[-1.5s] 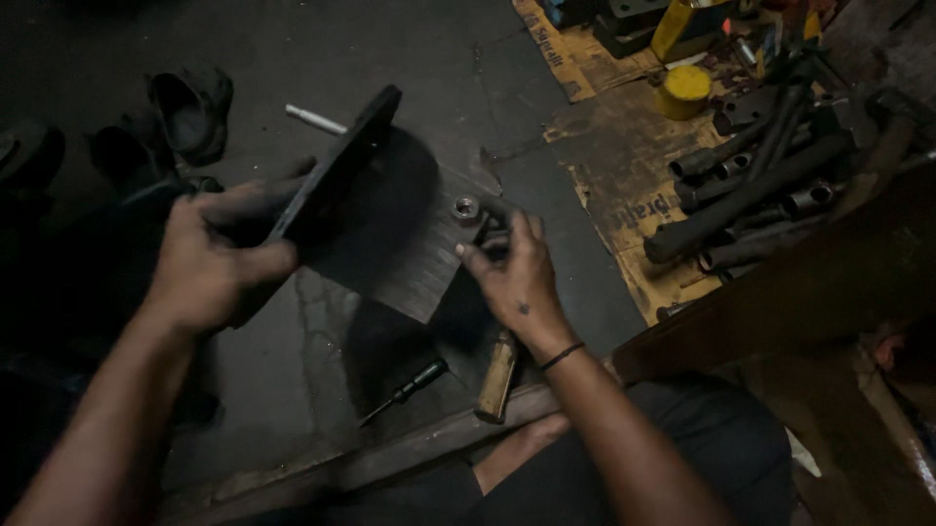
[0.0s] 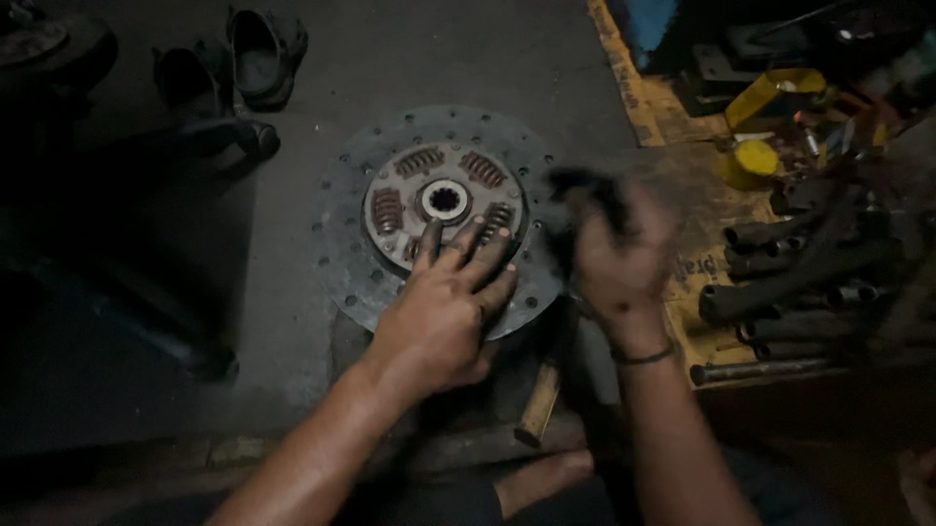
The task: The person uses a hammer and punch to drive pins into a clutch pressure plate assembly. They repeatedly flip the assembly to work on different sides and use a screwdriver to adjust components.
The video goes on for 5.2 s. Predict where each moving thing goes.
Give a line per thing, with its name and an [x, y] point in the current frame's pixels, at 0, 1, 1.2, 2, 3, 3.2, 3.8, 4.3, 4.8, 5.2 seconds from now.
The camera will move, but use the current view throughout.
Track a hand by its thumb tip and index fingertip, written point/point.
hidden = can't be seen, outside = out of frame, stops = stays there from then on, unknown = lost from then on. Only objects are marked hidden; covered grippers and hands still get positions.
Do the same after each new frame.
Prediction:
short steel punch: hidden [616, 235] hidden hidden [597, 239] [624, 208] [617, 202] [563, 199] [575, 188] [577, 189]
wooden-handled hammer: [544, 392] [544, 392] [544, 392] [544, 392] [544, 392] [544, 392] [544, 392] [544, 392] [544, 374] [571, 329]
steel hex nut: hidden [596, 268] [588, 246] [581, 243] hidden hidden hidden hidden hidden hidden
left hand: [478, 345]/[511, 269] [492, 339]/[516, 259] [499, 328]/[511, 250] [550, 309]/[531, 242] [543, 322]/[529, 243] [546, 289]/[534, 247] [542, 276]/[534, 239] [571, 221]/[564, 179] [579, 207]/[573, 174] [579, 206]/[574, 176]
right hand: [582, 186]/[572, 170] [592, 233]/[597, 198] [573, 251]/[593, 211] [564, 261]/[574, 224] [582, 249]/[586, 208] [622, 217]/[634, 182] [618, 206]/[635, 177] [590, 204]/[576, 167] [572, 291]/[554, 291] [569, 289]/[553, 287]

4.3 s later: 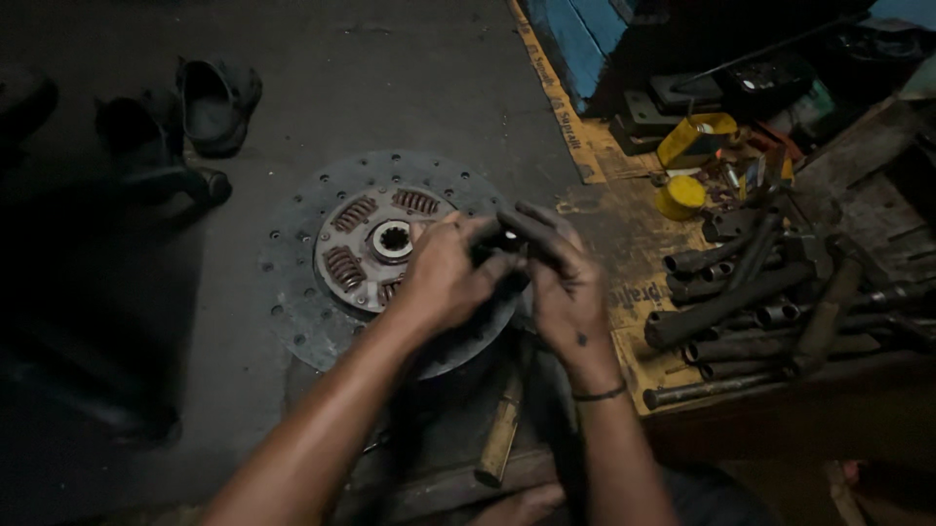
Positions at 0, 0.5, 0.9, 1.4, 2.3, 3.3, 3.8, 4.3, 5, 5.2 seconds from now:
round clutch disc with springs: [395, 260] [395, 260] [395, 260] [395, 260] [395, 260] [394, 254] [371, 258] [359, 257] [345, 257] [347, 255]
short steel punch: [507, 240] [519, 228] [519, 230] [532, 232] [533, 247] [527, 228] [485, 221] [470, 216] [454, 211] [450, 213]
wooden-handled hammer: [507, 409] [507, 408] [530, 361] [660, 312] [659, 311] [610, 350] [513, 351] [519, 319] [488, 352] [502, 346]
left hand: [514, 262]/[506, 222] [520, 248]/[514, 217] [520, 247]/[514, 219] [531, 250]/[526, 229] [534, 253]/[525, 237] [535, 249]/[516, 238] [496, 240]/[484, 235] [481, 238]/[463, 233] [470, 231]/[439, 231] [471, 231]/[440, 233]
right hand: [528, 246]/[512, 213] [528, 324]/[512, 325] [525, 322]/[510, 321] [610, 252]/[623, 215] [568, 251]/[593, 166] [603, 278]/[613, 251] [499, 314]/[534, 278] [500, 283]/[528, 238] [483, 302]/[525, 243] [488, 307]/[517, 264]

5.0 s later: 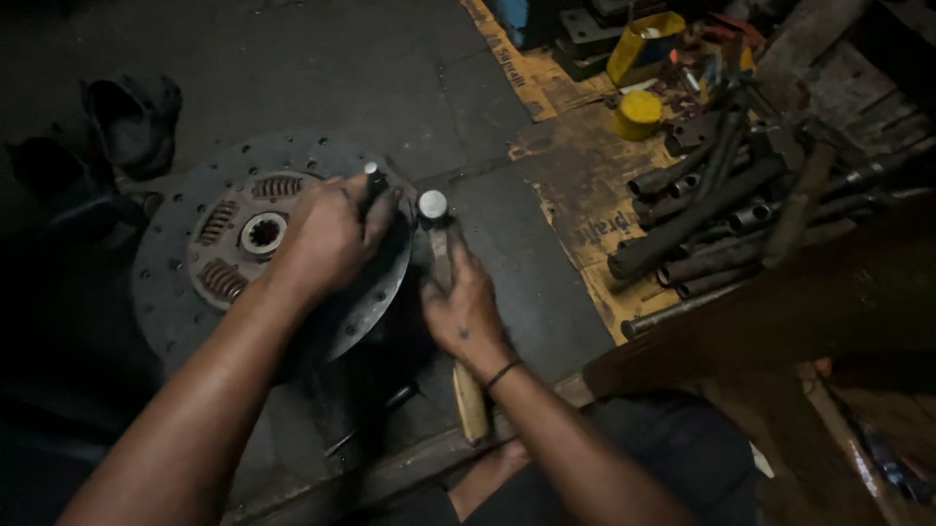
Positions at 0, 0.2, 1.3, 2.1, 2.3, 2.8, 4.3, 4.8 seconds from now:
round clutch disc with springs: [272, 251] [274, 248] [280, 251] [281, 252] [279, 251] [278, 251] [297, 242] [297, 242]
wooden-handled hammer: [450, 314] [467, 305] [463, 322] [486, 291] [489, 274] [493, 285] [489, 166] [497, 174]
left hand: [392, 197]/[363, 204] [394, 197]/[365, 206] [393, 194]/[380, 197] [394, 188]/[384, 190] [393, 184]/[382, 189] [394, 184]/[376, 194] [420, 165]/[419, 161] [420, 181]/[412, 174]
right hand: [427, 267]/[456, 197] [437, 270]/[461, 220] [434, 291]/[449, 245] [468, 237]/[473, 206] [471, 217]/[469, 183] [478, 222]/[464, 200] [448, 180]/[437, 107] [430, 185]/[426, 106]

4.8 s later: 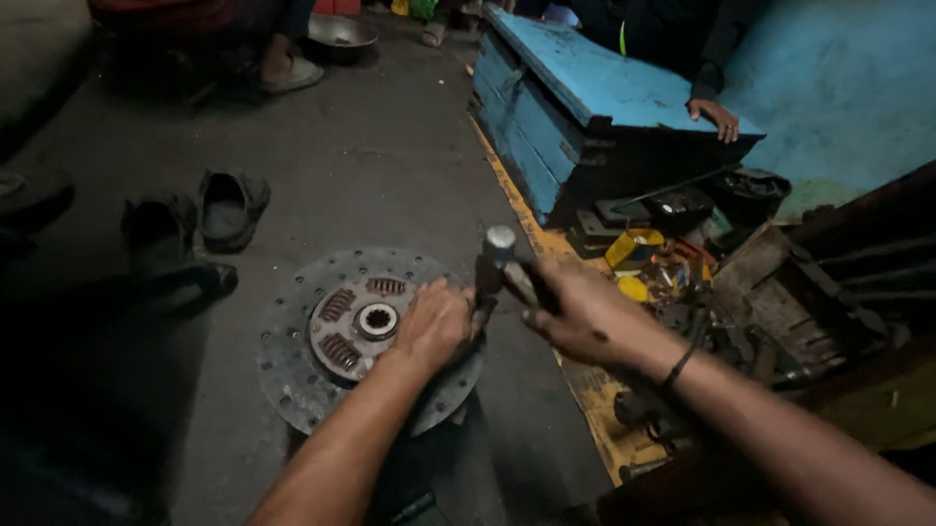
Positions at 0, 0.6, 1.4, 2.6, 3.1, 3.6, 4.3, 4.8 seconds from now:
wooden-handled hammer: [570, 321] [714, 115] [780, 133] hidden [593, 358] [589, 288] [564, 353] [646, 206]
right hand: [519, 319]/[526, 266] [622, 145]/[626, 109] [644, 169]/[676, 127] [612, 205]/[626, 161] [535, 324]/[545, 278] [583, 270]/[588, 240] [522, 305]/[537, 269] [681, 192]/[730, 146]

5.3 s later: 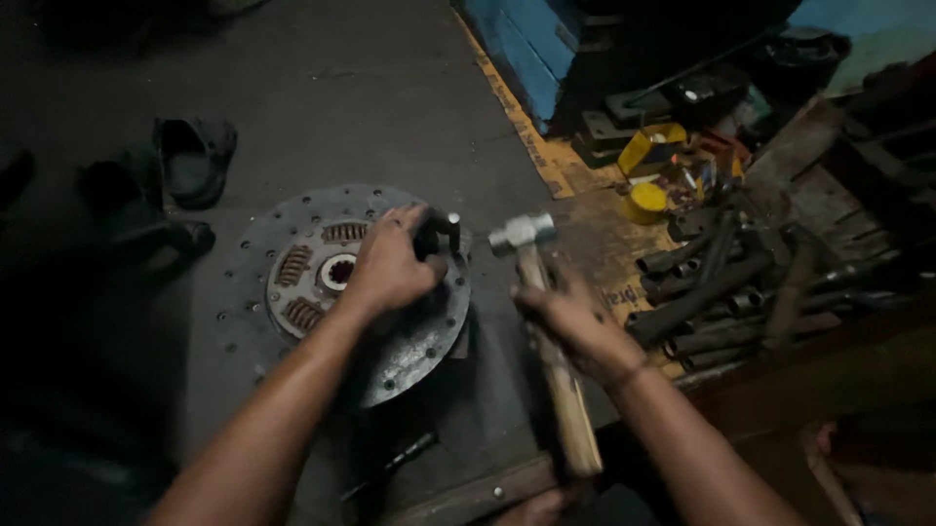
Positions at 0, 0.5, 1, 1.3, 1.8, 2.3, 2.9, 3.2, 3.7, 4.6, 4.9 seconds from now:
round clutch disc with springs: [344, 292] [336, 296] [337, 296] [338, 296] [337, 294] [346, 291] [363, 286] stops
short steel punch: [453, 229] [495, 210] [490, 216] [492, 221] [500, 220] [415, 232] [325, 238] [322, 244] [357, 241] [374, 263] [391, 295]
wooden-handled hammer: [551, 343] [519, 319] [525, 338] [528, 339] [526, 342] [558, 220] [565, 256] [569, 276] [664, 37] [589, 238] [591, 58]
left hand: [441, 262]/[425, 205] [446, 246]/[437, 232] [443, 243]/[434, 226] [446, 244]/[440, 227] [447, 242]/[440, 222] [454, 240]/[445, 222] [465, 230]/[453, 218] [466, 229]/[458, 219] [466, 232]/[454, 218] [445, 241]/[459, 222] [431, 229]/[432, 192]
right hand: [517, 292]/[548, 254] [496, 274]/[497, 268] [504, 290]/[501, 272] [501, 292]/[490, 281] [501, 296]/[491, 282] [527, 233]/[551, 164] [614, 13]/outside [495, 215]/[517, 174] [617, 66]/[647, 76] [497, 193]/[532, 171] outside

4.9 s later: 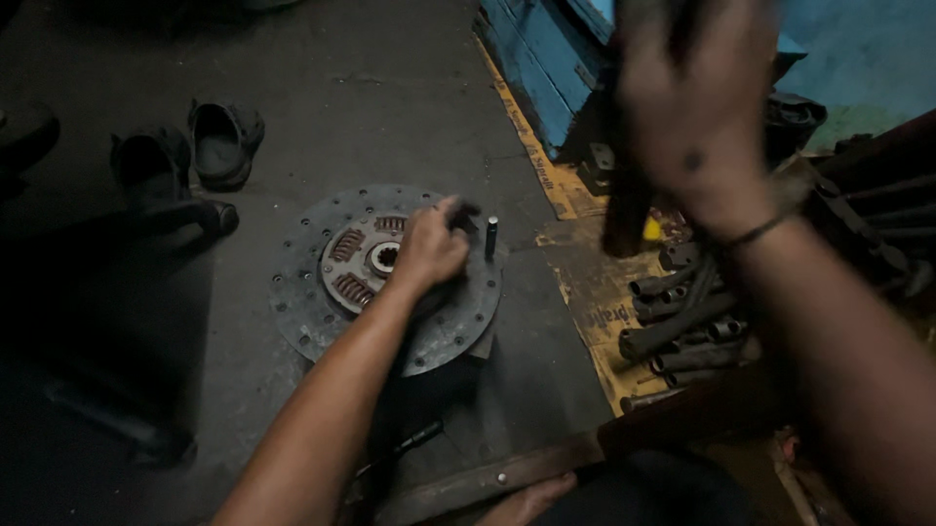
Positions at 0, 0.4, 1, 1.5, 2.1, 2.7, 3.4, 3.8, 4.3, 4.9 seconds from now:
round clutch disc with springs: [386, 279] [386, 279] [386, 279] [386, 279] [386, 279] [386, 279] [386, 279] [409, 278] [407, 279] [418, 280]
short steel punch: [491, 238] [491, 238] [491, 238] [491, 238] [491, 238] [491, 238] [491, 238] [535, 256] [523, 275] [523, 275]
wooden-handled hammer: [643, 102] [664, 163] [650, 247] [623, 279] [617, 294] [634, 296] [603, 345] [533, 410] [666, 267] [610, 330]
left hand: [455, 233]/[458, 200] [456, 232]/[451, 190] [457, 229]/[437, 178] [456, 224]/[433, 174] [460, 225]/[442, 176] [470, 229]/[457, 180] [482, 233]/[470, 190] [524, 271]/[504, 245] [485, 239]/[484, 226] [486, 217]/[466, 194]
right hand: [622, 27]/[630, 33] [600, 126]/[617, 106] [585, 209]/[610, 201] [550, 237]/[582, 216] [557, 247]/[584, 213] [569, 257]/[595, 229] [591, 291]/[598, 270] [526, 359]/[530, 360] [629, 252]/[686, 201] [566, 318]/[591, 271]

